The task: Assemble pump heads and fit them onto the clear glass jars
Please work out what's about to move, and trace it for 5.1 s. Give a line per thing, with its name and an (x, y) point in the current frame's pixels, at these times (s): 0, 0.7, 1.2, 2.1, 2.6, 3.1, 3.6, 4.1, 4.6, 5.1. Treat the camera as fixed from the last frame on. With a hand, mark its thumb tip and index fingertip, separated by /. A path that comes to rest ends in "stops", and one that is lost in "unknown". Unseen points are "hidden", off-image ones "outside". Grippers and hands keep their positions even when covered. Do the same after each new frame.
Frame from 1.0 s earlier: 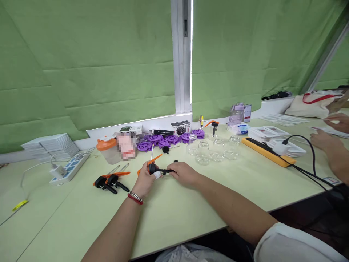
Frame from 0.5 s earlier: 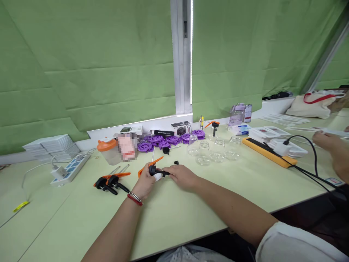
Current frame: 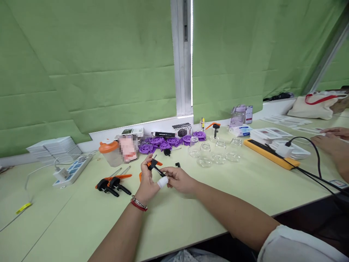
black pump head with orange lever: (153, 164) (160, 167) (161, 170) (160, 187) (163, 190) stops
left hand: (166, 178)/(153, 159) (171, 186)/(158, 155) (171, 186)/(160, 157) (160, 173)/(166, 173) (162, 176)/(170, 176) (161, 175)/(170, 176) (162, 174)/(169, 179) stops
right hand: (164, 180)/(158, 172) (164, 175)/(160, 173) (164, 174)/(162, 171) (174, 173)/(172, 174) (174, 174)/(174, 175) (174, 172)/(172, 173) (165, 181)/(164, 179) (164, 183)/(164, 182) (164, 184)/(164, 182) (164, 186)/(165, 182)

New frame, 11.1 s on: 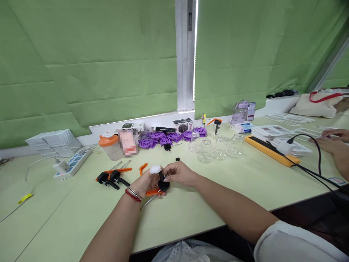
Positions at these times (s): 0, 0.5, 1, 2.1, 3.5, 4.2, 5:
black pump head with orange lever: (163, 185) (163, 185) (163, 186) (162, 186) (158, 163) (129, 168) (126, 173)
left hand: (162, 167)/(166, 175) (162, 168)/(166, 174) (162, 168)/(165, 175) (162, 165)/(170, 176) (161, 168)/(160, 156) (126, 168)/(124, 163) (139, 167)/(139, 161)
right hand: (164, 182)/(164, 177) (164, 183)/(166, 177) (164, 183)/(165, 177) (164, 182)/(164, 177) (169, 174)/(171, 178) (183, 157)/(181, 155) (182, 160)/(180, 161)

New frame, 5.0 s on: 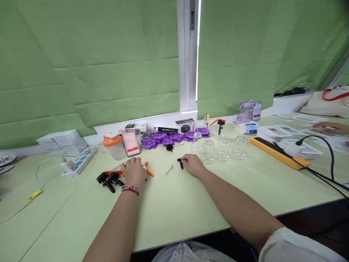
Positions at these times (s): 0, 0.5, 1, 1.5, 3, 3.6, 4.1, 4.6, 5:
black pump head with tube: (170, 148) (170, 148) (168, 147) (166, 147) (154, 169) (159, 174) (149, 167) (148, 167) (155, 169)
orange pump lever: (149, 172) (149, 172) (149, 172) (152, 169) (171, 165) (163, 172) (145, 163) (140, 162) (146, 164)
small metal rod: (170, 170) (170, 170) (170, 170) (170, 170) (170, 170) hidden hidden hidden (157, 158)
left hand: (141, 167)/(141, 162) (147, 167)/(147, 166) (154, 169)/(156, 167) (153, 164)/(153, 159) (157, 167)/(157, 162) (160, 164)/(165, 165) (147, 158)/(152, 159) (146, 158)/(152, 158) (154, 160)/(158, 159)
right hand: (184, 161)/(182, 162) (183, 158)/(183, 156) (167, 149)/(172, 151) (168, 151)/(170, 152) (175, 163)/(175, 170) (171, 170)/(172, 175) (166, 180)/(166, 181) (161, 178)/(161, 180) (159, 153)/(157, 152)

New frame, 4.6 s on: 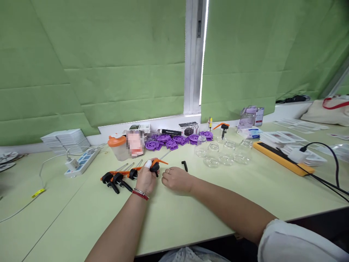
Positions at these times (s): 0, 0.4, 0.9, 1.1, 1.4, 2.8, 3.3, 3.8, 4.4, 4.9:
black pump head with tube: (155, 167) (162, 170) (164, 171) (165, 171) (164, 172) (162, 171) (160, 170) (159, 168) stops
orange pump lever: (159, 161) (164, 163) (169, 165) (170, 166) (162, 169) (164, 164) (161, 162) (160, 160) stops
black L-shaped nozzle: (185, 164) hidden hidden hidden hidden hidden hidden (183, 162) (173, 169) (172, 169)
left hand: (152, 159)/(157, 159) (160, 161)/(164, 161) (163, 162)/(167, 161) (164, 162)/(168, 164) (162, 160)/(166, 165) (166, 166)/(164, 165) (163, 165)/(162, 164) (162, 164)/(160, 162) (163, 164)/(161, 161) (166, 170)/(162, 160)
right hand: (166, 179)/(165, 182) (166, 154)/(164, 153) (163, 157)/(162, 155) (163, 158)/(163, 156) (162, 166)/(160, 166) (180, 166)/(179, 167) (179, 168)/(179, 170) (186, 165)/(187, 165) (176, 171)/(175, 172) (175, 172)/(174, 173)

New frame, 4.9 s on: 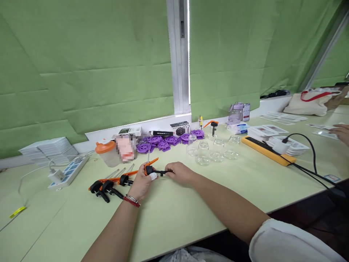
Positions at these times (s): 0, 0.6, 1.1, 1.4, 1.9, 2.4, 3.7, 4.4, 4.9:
black pump head with tube: (149, 170) (149, 170) (149, 171) (148, 171) (149, 171) (150, 170) (152, 162) (158, 166) (160, 166)
black L-shaped nozzle: (165, 172) (163, 173) (162, 173) (162, 174) (163, 173) (164, 172) (165, 177) (167, 179) (168, 179)
left hand: (158, 174)/(153, 163) (158, 175)/(153, 162) (158, 175)/(153, 163) (158, 174)/(152, 164) (158, 175)/(153, 164) (160, 174)/(154, 164) (164, 177)/(151, 154) (170, 184)/(158, 156) (170, 184)/(160, 156)
right hand: (167, 174)/(166, 175) (167, 174)/(161, 174) (167, 175)/(160, 175) (166, 176)/(160, 175) (167, 175)/(163, 175) (168, 175)/(164, 173) (161, 174)/(156, 172) (162, 174)/(161, 175) (166, 167)/(165, 168)

